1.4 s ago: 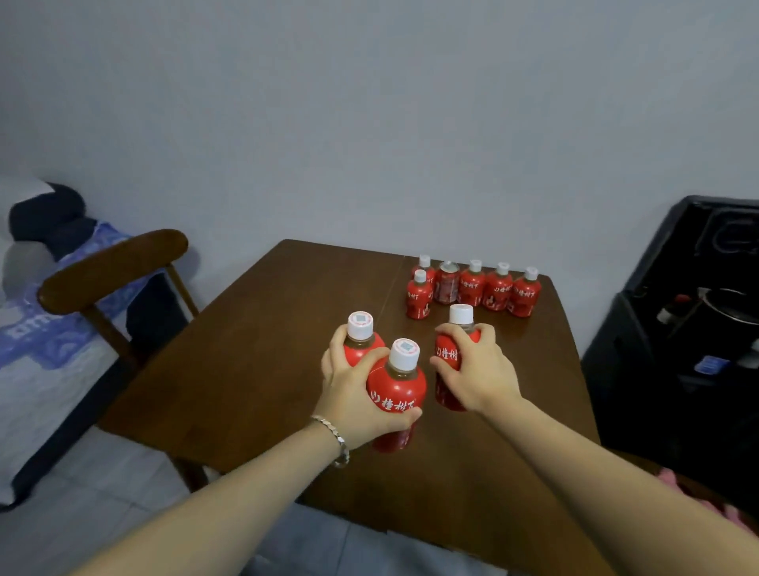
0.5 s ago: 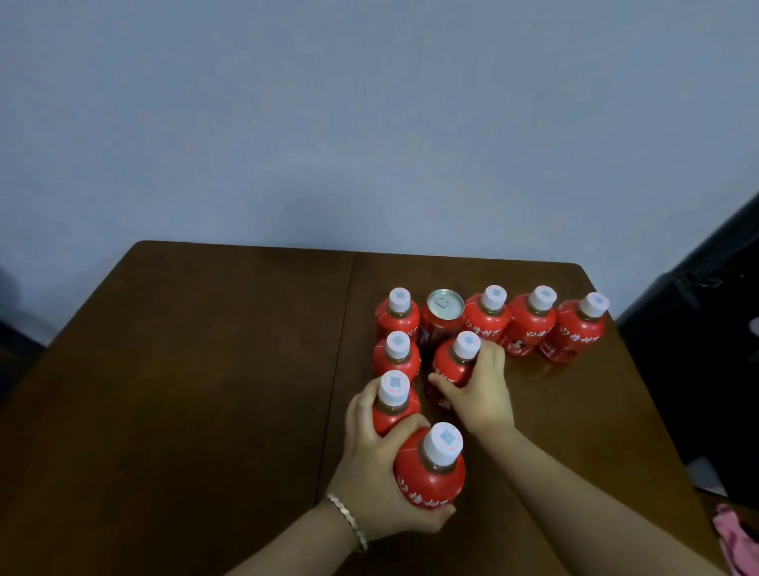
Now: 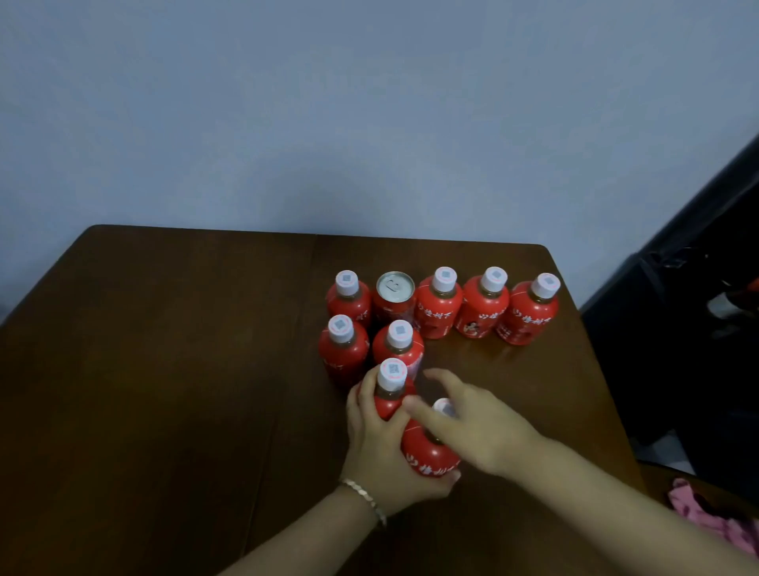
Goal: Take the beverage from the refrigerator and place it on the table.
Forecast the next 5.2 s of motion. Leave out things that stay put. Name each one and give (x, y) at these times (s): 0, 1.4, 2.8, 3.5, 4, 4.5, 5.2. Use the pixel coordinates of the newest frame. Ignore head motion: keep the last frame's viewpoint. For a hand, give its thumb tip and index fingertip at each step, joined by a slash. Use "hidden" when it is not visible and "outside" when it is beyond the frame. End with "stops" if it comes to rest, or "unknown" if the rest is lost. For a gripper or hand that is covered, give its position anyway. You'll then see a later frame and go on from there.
red juice bottle with white cap: (393, 391) (488, 363) (445, 347) (445, 347) (445, 347) hidden hidden
red juice bottle with white cap: (432, 445) (524, 416) (498, 346) (498, 359) (498, 359) hidden hidden
left hand: (459, 477)/(428, 394) (412, 372)/(408, 303) (414, 365)/(368, 298) (409, 356)/(386, 304) outside unknown
right hand: (405, 396)/(417, 369) (469, 389)/(504, 334) (464, 369)/(519, 334) (499, 408)/(501, 421) outside unknown

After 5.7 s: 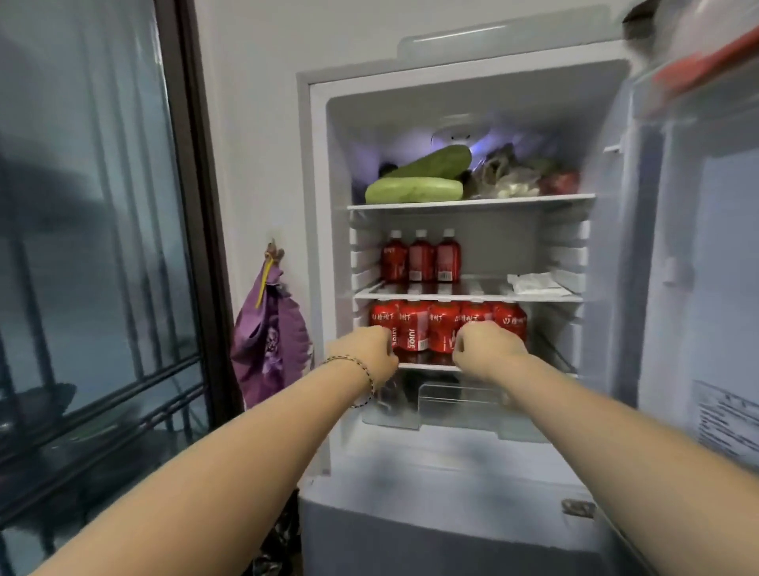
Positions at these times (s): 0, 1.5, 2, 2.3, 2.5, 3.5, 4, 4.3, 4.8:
red juice bottle with white cap: (395, 259) (408, 248) (413, 256) (408, 252) (410, 257) (379, 248) (343, 273) (255, 368) hidden
red juice bottle with white cap: (421, 259) (430, 254) (432, 258) (431, 258) (430, 258) (406, 250) (375, 283) (313, 393) hidden
red juice bottle with white cap: (448, 259) (452, 255) (454, 255) (451, 255) (450, 250) (453, 259) (418, 278) (352, 364) hidden
left hand: (392, 347)/(390, 352) (425, 246)/(408, 242) (428, 249)/(413, 222) (430, 237)/(429, 246) (449, 258)/(433, 246) (429, 272)/(409, 246) (403, 307)/(384, 275) (343, 413)/(312, 364) unknown
right hand: (458, 349)/(457, 355) (424, 261)/(431, 241) (431, 268)/(434, 249) (430, 270)/(432, 253) (428, 272)/(429, 251) (441, 270)/(441, 252) (406, 296)/(411, 235) (322, 378)/(334, 340) unknown

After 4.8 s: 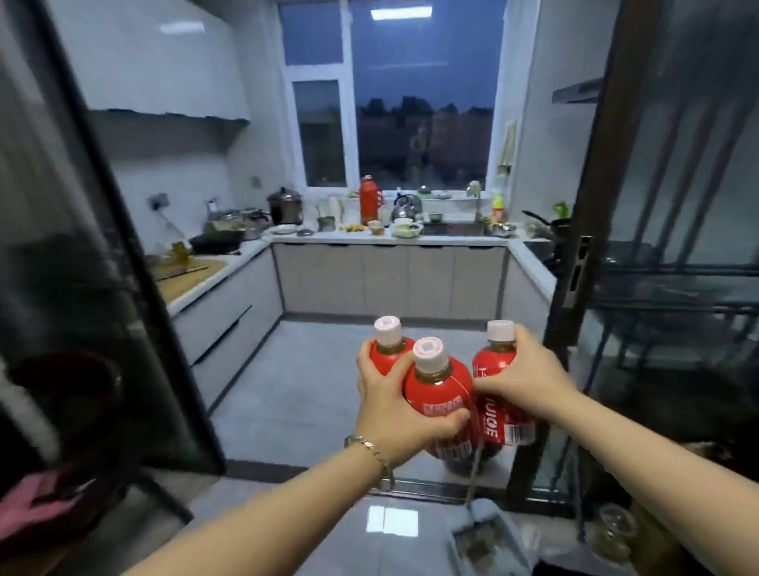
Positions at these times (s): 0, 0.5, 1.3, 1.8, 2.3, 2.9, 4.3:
red juice bottle with white cap: (390, 350) outside outside outside outside outside outside
red juice bottle with white cap: (441, 395) outside outside outside outside outside outside
red juice bottle with white cap: (503, 386) outside outside outside outside outside outside
left hand: (471, 422)/(440, 360) outside outside outside outside outside unknown
right hand: (463, 382)/(490, 341) outside outside outside outside outside outside

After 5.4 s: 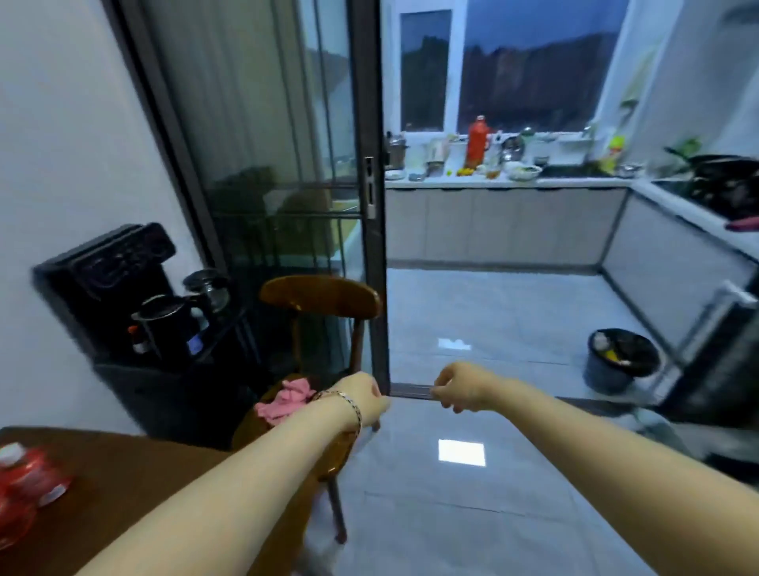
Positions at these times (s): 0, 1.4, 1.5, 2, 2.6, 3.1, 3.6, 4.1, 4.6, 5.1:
left hand: (390, 395)/(383, 410) outside outside unknown
right hand: (431, 390)/(436, 397) outside unknown

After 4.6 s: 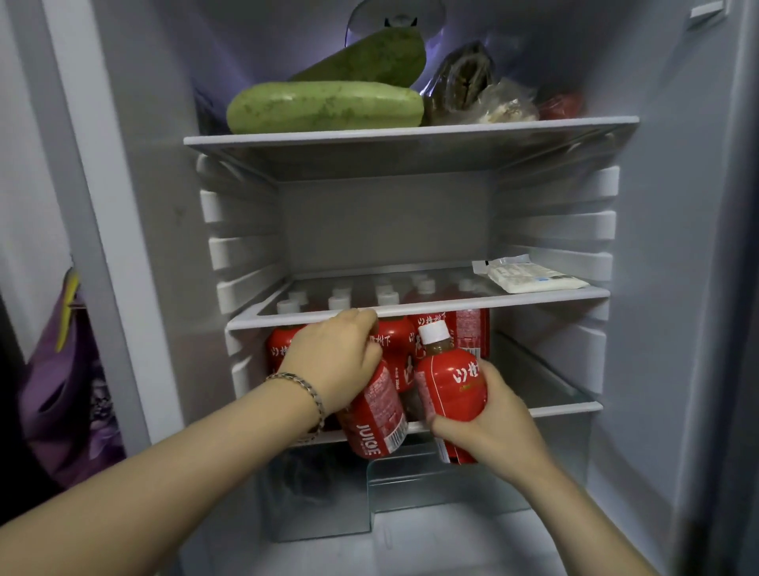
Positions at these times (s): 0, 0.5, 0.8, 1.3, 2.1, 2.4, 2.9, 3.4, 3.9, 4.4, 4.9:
red juice bottle with white cap: (371, 406) (301, 493) (269, 522) (256, 511) (252, 531) outside hidden hidden hidden hidden hidden
red juice bottle with white cap: (451, 390) (382, 397) (359, 434) (347, 426) (346, 435) outside hidden hidden hidden hidden hidden
red juice bottle with white cap: (395, 344) (395, 344) (395, 344) (401, 369) (408, 415) (367, 563) hidden hidden hidden hidden hidden
left hand: (381, 321)/(381, 314) (382, 380)/(358, 359) (360, 385)/(328, 389) (348, 377)/(313, 380) (361, 385)/(324, 384) (281, 544)/(201, 561) unknown
right hand: (419, 427)/(447, 360) (372, 462)/(360, 361) (368, 378)/(386, 339) (365, 380)/(404, 328) (357, 348)/(385, 354) (271, 478)/(291, 457) unknown

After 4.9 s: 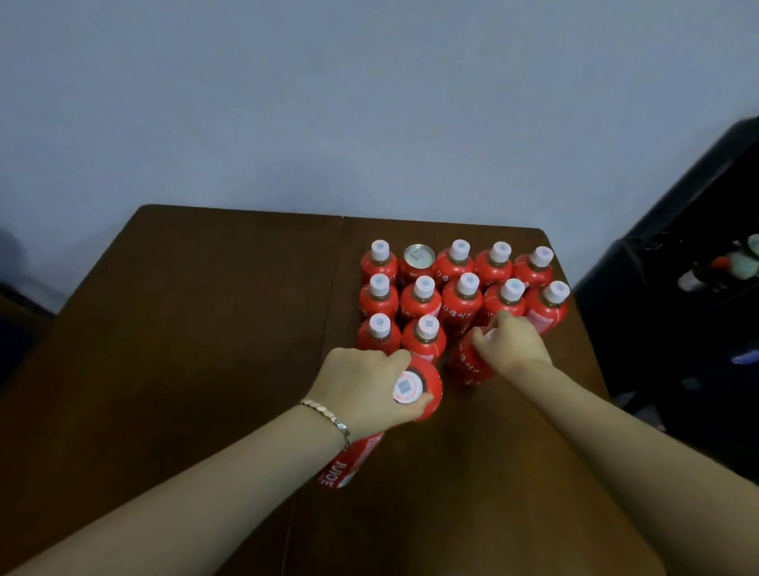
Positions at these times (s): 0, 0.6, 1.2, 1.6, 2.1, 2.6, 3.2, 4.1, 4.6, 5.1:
red juice bottle with white cap: (349, 458) (383, 456) (517, 353) (506, 343) (506, 343) (506, 343) (506, 343) hidden hidden hidden
red juice bottle with white cap: (416, 387) (451, 384) (566, 351) (566, 344) (561, 338) (555, 345) (555, 345) hidden hidden hidden
red juice bottle with white cap: (473, 355) (461, 339) (461, 339) (461, 339) (461, 339) (467, 336) (467, 340) hidden hidden hidden
left hand: (441, 384)/(413, 357) (464, 396)/(431, 389) (528, 347)/(527, 327) (472, 353)/(469, 296) (439, 351)/(354, 339) (440, 358)/(359, 339) (448, 378)/(431, 391) unknown
right hand: (476, 325)/(486, 334) (470, 371)/(456, 317) (534, 361)/(560, 325) (510, 365)/(582, 334) (500, 358)/(580, 331) (444, 359)/(441, 353) (480, 397)/(476, 397) unknown

